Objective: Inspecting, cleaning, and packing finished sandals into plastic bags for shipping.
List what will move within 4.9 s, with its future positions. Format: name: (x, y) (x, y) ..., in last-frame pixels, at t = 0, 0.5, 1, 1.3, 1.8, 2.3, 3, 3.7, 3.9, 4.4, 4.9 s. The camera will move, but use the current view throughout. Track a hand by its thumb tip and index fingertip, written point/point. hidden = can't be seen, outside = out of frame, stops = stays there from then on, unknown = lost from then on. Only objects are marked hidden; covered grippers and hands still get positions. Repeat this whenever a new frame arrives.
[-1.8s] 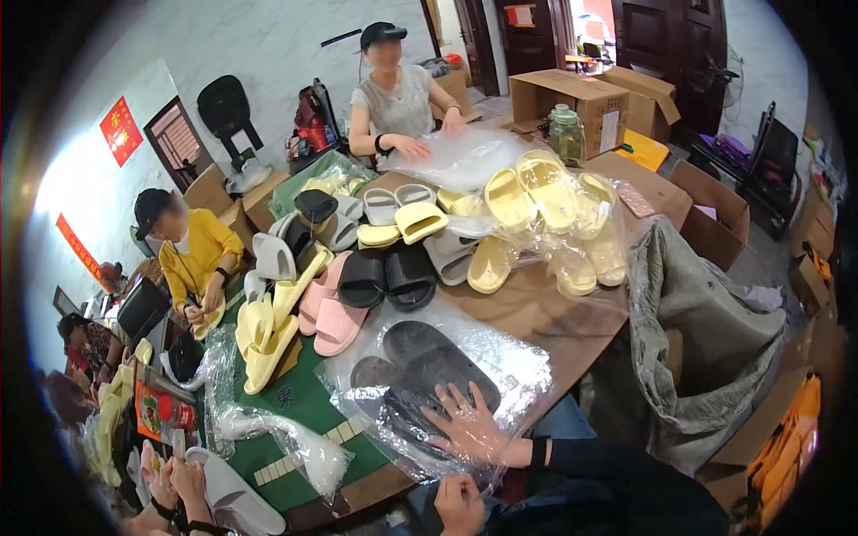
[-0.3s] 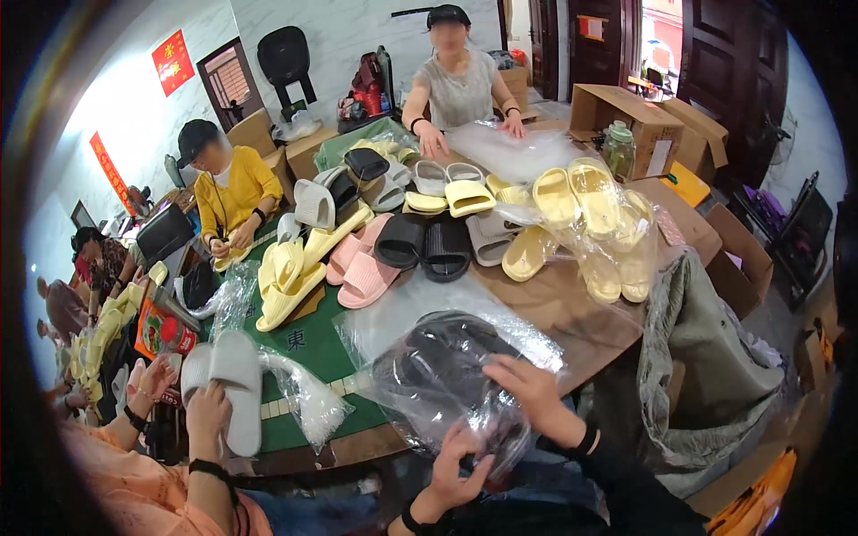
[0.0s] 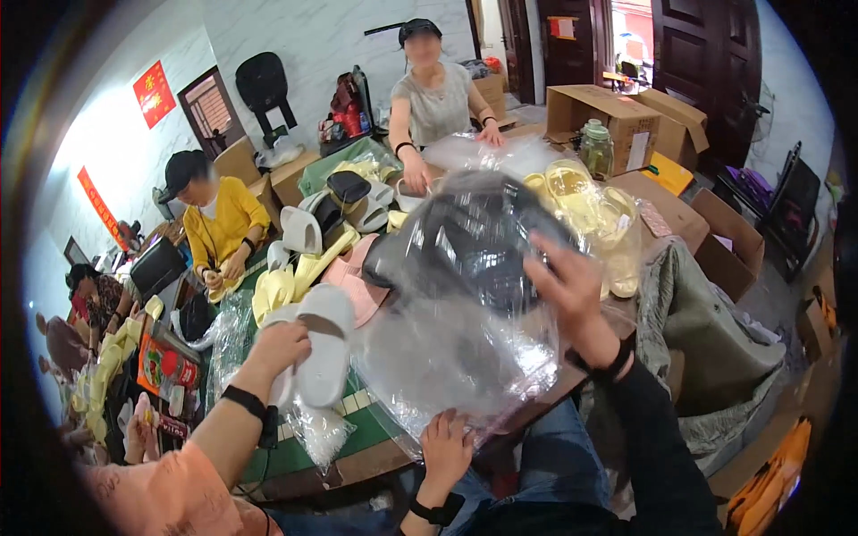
pair of black sandals in a clear bag: (480, 244) (519, 187) (508, 186) stops
pair of light gray sandals: (311, 346) (311, 346) (311, 346) (335, 346) (358, 347) (434, 356) (457, 343) stops
left hand: (474, 434)/(466, 416) (472, 432)/(462, 417) (456, 430)/(451, 413) (387, 381)/(383, 364) (354, 359)/(345, 341) (423, 379)/(409, 353) (478, 428)/(465, 400) (485, 442)/(475, 416) stops
right hand: (539, 275)/(528, 263) (540, 228)/(535, 213) (478, 339)/(474, 317) (444, 397)/(442, 380) (458, 408)/(448, 386) (474, 411)/(465, 389) (471, 406)/(468, 391) (507, 408)/(504, 401) (501, 405)/(490, 380) (498, 423)/(489, 386) (516, 404)/(500, 377)

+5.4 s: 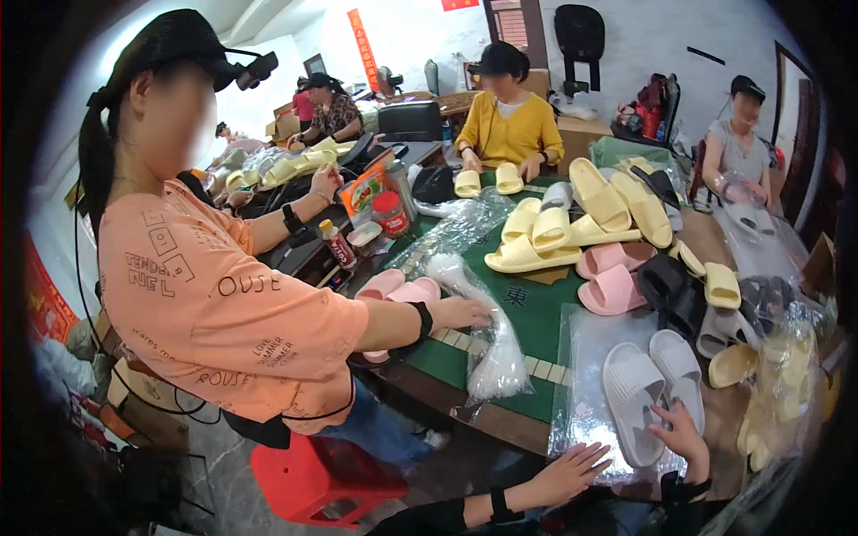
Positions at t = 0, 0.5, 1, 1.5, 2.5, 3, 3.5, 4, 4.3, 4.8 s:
pair of light gray sandals: (652, 394) (653, 393) (653, 393) (655, 391) (635, 500) (625, 509) (656, 479) (644, 414) (657, 404) (640, 387)
single clear plastic bag: (610, 391) (610, 391) (610, 391) (610, 391) (625, 387) (630, 389) (627, 397) (626, 402) (640, 404) (624, 389)
left hand: (586, 485)/(609, 456) (585, 485)/(611, 456) (584, 486)/(610, 456) (585, 486)/(607, 459) (583, 465)/(593, 445) (597, 439)/(606, 427) (609, 446)/(623, 435) (618, 485)/(637, 474) (603, 489)/(623, 470) (573, 453)/(587, 422)
right hand: (652, 431)/(656, 409) (649, 413)/(651, 402) (646, 408)/(652, 393) (641, 402)/(647, 392) outside/(624, 521) outside/(616, 519) (627, 500)/(638, 491) (618, 455)/(634, 431) (625, 429)/(645, 412) (613, 394)/(632, 374)

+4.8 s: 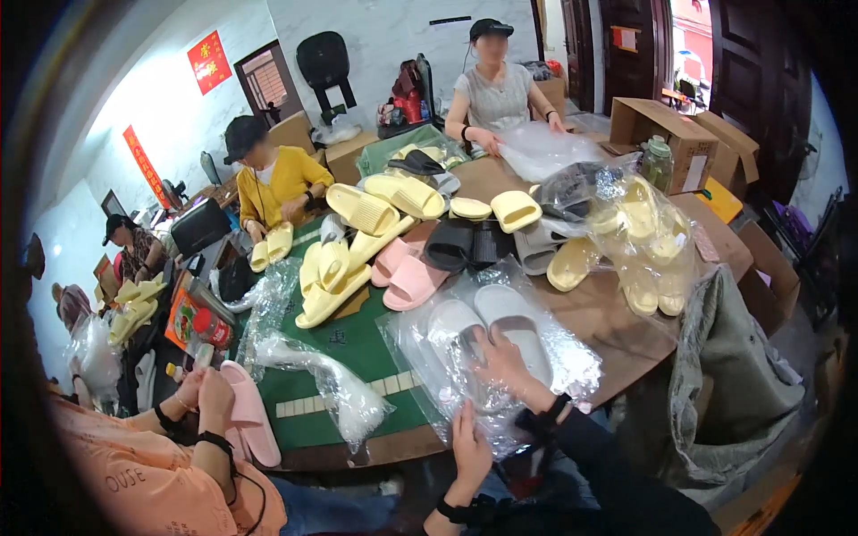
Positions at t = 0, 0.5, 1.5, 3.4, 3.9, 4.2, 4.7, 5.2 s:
pair of light gray sandals: (488, 344) (491, 345) (489, 335) (481, 350) (516, 313) (519, 186) (555, 200) (543, 207)
single clear plastic bag: (485, 351) (488, 352) (484, 348) (488, 356) (512, 323) (512, 199) (556, 206) (544, 212)
stack of clear bags with pink strips: (91, 355) (91, 355) (91, 355) (91, 355) (91, 355) (91, 355) (91, 355) (311, 409)
left hand: (477, 431)/(465, 402) (483, 434)/(469, 404) (474, 430)/(463, 404) (247, 294)/(228, 307) (488, 420)/(482, 398) (496, 426)/(492, 407) (485, 431)/(465, 404) (277, 358)/(284, 332)
right hand: (471, 364)/(476, 338) (502, 415)/(497, 383) (532, 385)/(534, 365) (538, 364)/(523, 350) (547, 349)/(554, 313) (536, 233)/(529, 220) (545, 238)/(541, 218) (444, 356)/(436, 345)

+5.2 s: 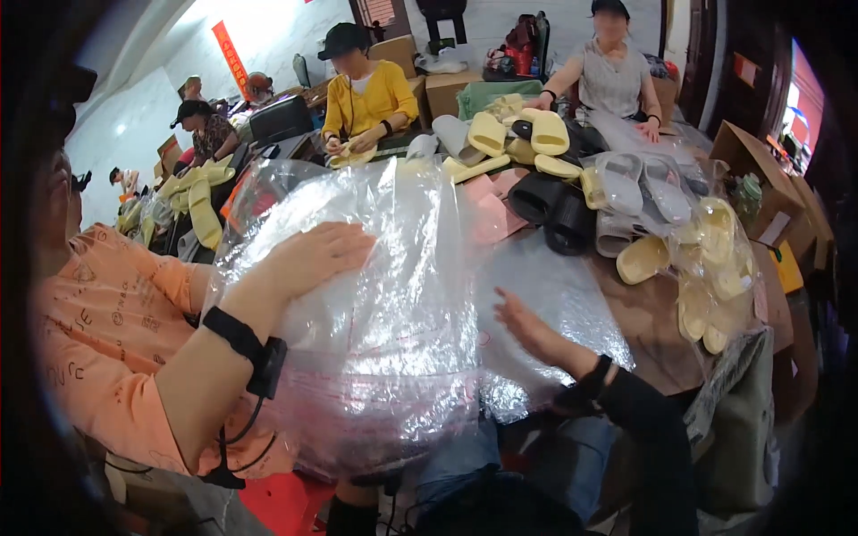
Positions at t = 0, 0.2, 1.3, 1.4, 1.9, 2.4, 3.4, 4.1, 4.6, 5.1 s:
stack of clear bags with pink strips: (362, 308) (418, 313) (546, 369) (550, 377) (553, 388) (536, 377) (537, 358) (525, 362) (544, 356) (517, 347)
left hand: (335, 250)/(350, 227) (374, 275)/(395, 252) (503, 374)/(549, 361) (502, 372)/(545, 366) (424, 238)/(443, 239) (398, 420)/(452, 414) (488, 379)/(495, 373) (489, 374)/(494, 373) (492, 369)/(499, 365) (515, 380)/(521, 375)
right hand: (500, 300)/(493, 288) (477, 306)/(453, 297) (600, 359)/(589, 334) (603, 365)/(592, 340) (621, 351)/(610, 336) (650, 351)/(636, 345) (637, 312)/(636, 293) (605, 391)/(598, 384) (561, 335)/(560, 286) (540, 409)/(513, 383)

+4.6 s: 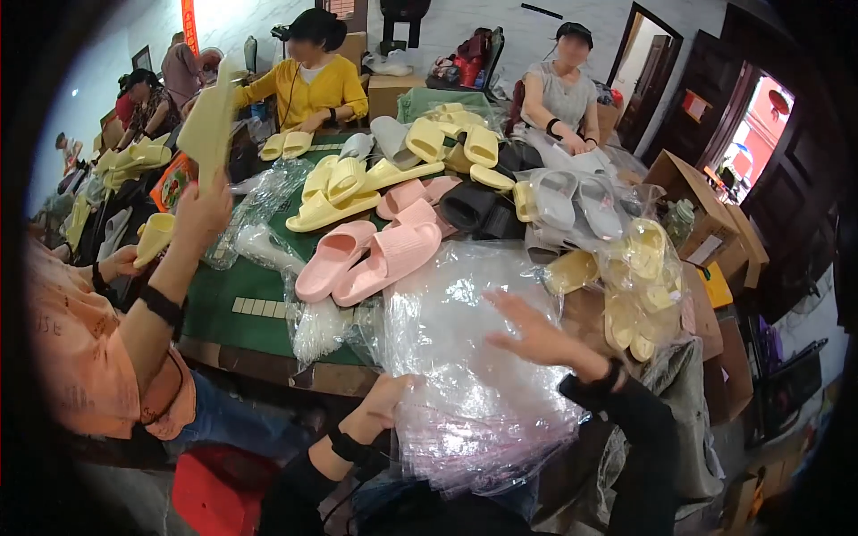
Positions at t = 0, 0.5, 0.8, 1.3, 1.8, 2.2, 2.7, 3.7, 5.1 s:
stack of clear bags with pink strips: (480, 362) (484, 358) (475, 369) (471, 369) (479, 372) (485, 350) (462, 353) (468, 348) (468, 343)
pair of pink sandals: (367, 261) (367, 261) (363, 264) (328, 219) (322, 224) stops
left hand: (419, 376)/(426, 371) (443, 387)/(449, 382) (437, 391)/(441, 382) (438, 392)/(442, 384) (441, 391)/(445, 377) (457, 354)/(461, 342) (418, 367)/(420, 359) (421, 361)/(426, 355) (418, 359)/(413, 343)
right hand: (490, 342)/(488, 295) (471, 415)/(441, 389) (386, 286)/(386, 259) (356, 235)/(368, 224) (402, 285)/(394, 248) (501, 275)/(519, 226) (509, 315)/(522, 276) (550, 313)/(560, 304) (514, 297)/(549, 278)

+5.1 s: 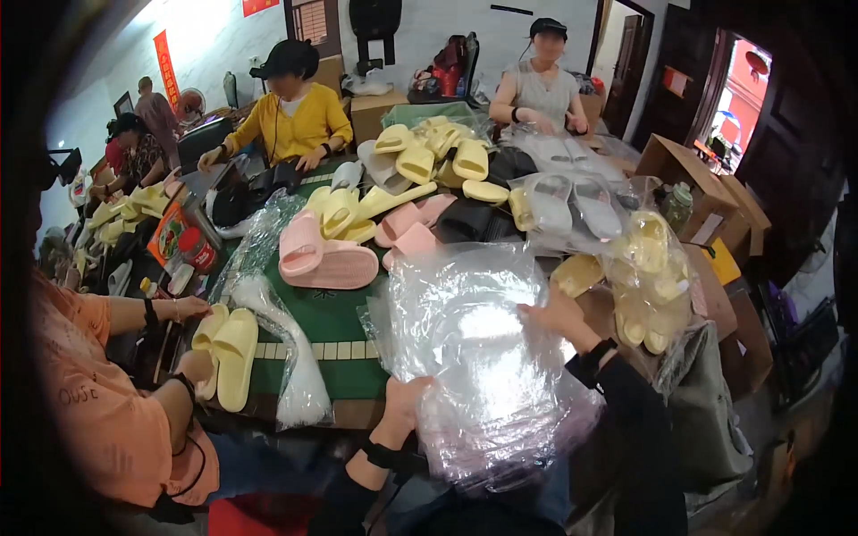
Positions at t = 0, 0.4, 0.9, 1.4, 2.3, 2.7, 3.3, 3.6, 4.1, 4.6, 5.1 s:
black slide sandal: (497, 226) (497, 226) (497, 226) (497, 226) (477, 206) (474, 141) (572, 69) (545, 195) (467, 286) (477, 350) (513, 386)
black slide sandal: (463, 222) (463, 222) (463, 222) (463, 222) (469, 216) (472, 212) (536, 196) (569, 318) (576, 329) (556, 325) (550, 353)
left hand: (432, 382)/(425, 366) (429, 383)/(422, 356) (489, 409)/(482, 359) (491, 415)/(484, 368) (494, 417)/(485, 370) (493, 414)/(484, 368) (490, 411)/(480, 363) (488, 415)/(481, 367) (486, 414)/(479, 368) (486, 413)/(484, 368) (486, 416)/(471, 373)
right hand: (521, 308)/(553, 283) (483, 401)/(475, 353) (506, 399)/(490, 350) (506, 312)/(502, 281) (456, 237)/(456, 213) (491, 170)/(495, 146) (647, 127)/(653, 99) (630, 215)/(630, 176) (468, 352)/(430, 317) (542, 365)/(533, 326) (570, 387)/(574, 365)

